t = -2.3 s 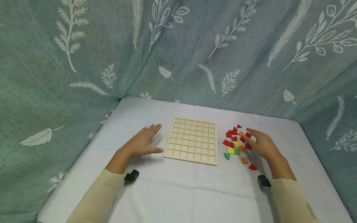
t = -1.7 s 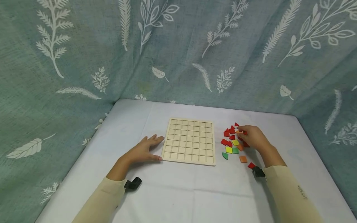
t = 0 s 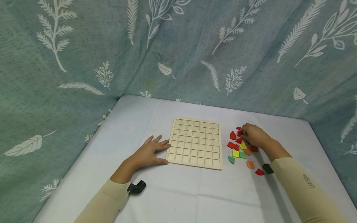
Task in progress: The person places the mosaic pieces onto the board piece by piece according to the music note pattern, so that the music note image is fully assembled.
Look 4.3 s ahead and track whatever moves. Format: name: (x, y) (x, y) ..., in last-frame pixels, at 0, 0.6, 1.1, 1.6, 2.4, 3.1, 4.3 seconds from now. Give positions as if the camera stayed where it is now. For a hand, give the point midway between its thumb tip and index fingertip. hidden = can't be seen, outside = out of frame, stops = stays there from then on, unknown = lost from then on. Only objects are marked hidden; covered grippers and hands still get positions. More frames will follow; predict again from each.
red square tile: (240, 134) (240, 133) (237, 130) (229, 128) (211, 125) (200, 123) (196, 123)
right hand: (233, 136) (232, 135) (229, 132) (221, 130) (203, 126) (192, 124) (188, 125)

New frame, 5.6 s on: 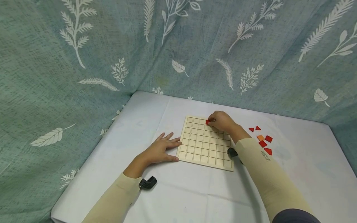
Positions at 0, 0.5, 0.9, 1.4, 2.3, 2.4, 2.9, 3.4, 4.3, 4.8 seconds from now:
right hand: (201, 122) (201, 122) (202, 122) (201, 123) (222, 120) (226, 120) (243, 125) (245, 129) stops

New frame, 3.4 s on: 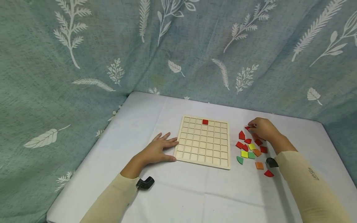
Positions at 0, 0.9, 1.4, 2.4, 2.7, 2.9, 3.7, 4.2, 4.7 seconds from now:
red triangle tile: (247, 128) (248, 126) (248, 126) (231, 124) (225, 123) (221, 123) (213, 123) (212, 123) (210, 123)
right hand: (241, 128) (239, 128) (239, 128) (224, 124) (218, 122) (215, 122) (206, 123) stops

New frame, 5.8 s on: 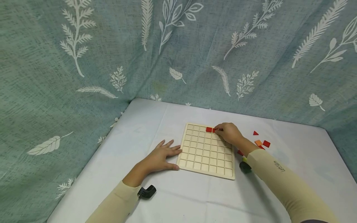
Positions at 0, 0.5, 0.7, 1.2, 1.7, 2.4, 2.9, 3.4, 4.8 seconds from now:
red square tile: (244, 143) (244, 143) (244, 143) (244, 143) (244, 142) (238, 139) (224, 135) (217, 136) (207, 134)
right hand: (207, 130) (222, 127) (234, 130) (236, 143) (236, 143) (229, 139) (216, 135) (208, 136) (200, 134)

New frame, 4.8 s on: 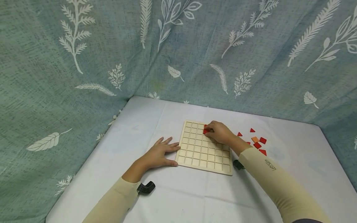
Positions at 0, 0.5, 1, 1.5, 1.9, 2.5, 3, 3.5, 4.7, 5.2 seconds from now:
red square tile: (238, 148) (238, 148) (238, 148) (238, 148) (238, 148) (238, 148) (238, 148) (238, 148) (231, 139) (222, 134)
right hand: (198, 131) (198, 131) (199, 131) (198, 132) (198, 132) (201, 130) (228, 126) (232, 145) (221, 140) (212, 135)

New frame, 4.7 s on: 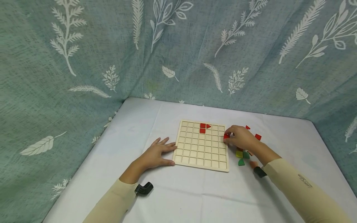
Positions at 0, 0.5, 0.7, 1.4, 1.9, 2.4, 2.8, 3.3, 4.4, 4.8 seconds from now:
red square tile: (226, 137) (218, 132) (215, 130) (210, 131) stops
right hand: (217, 138) (208, 133) (206, 132) (201, 131) (199, 132) (200, 132) (200, 132) (203, 127) (210, 124) (224, 125)

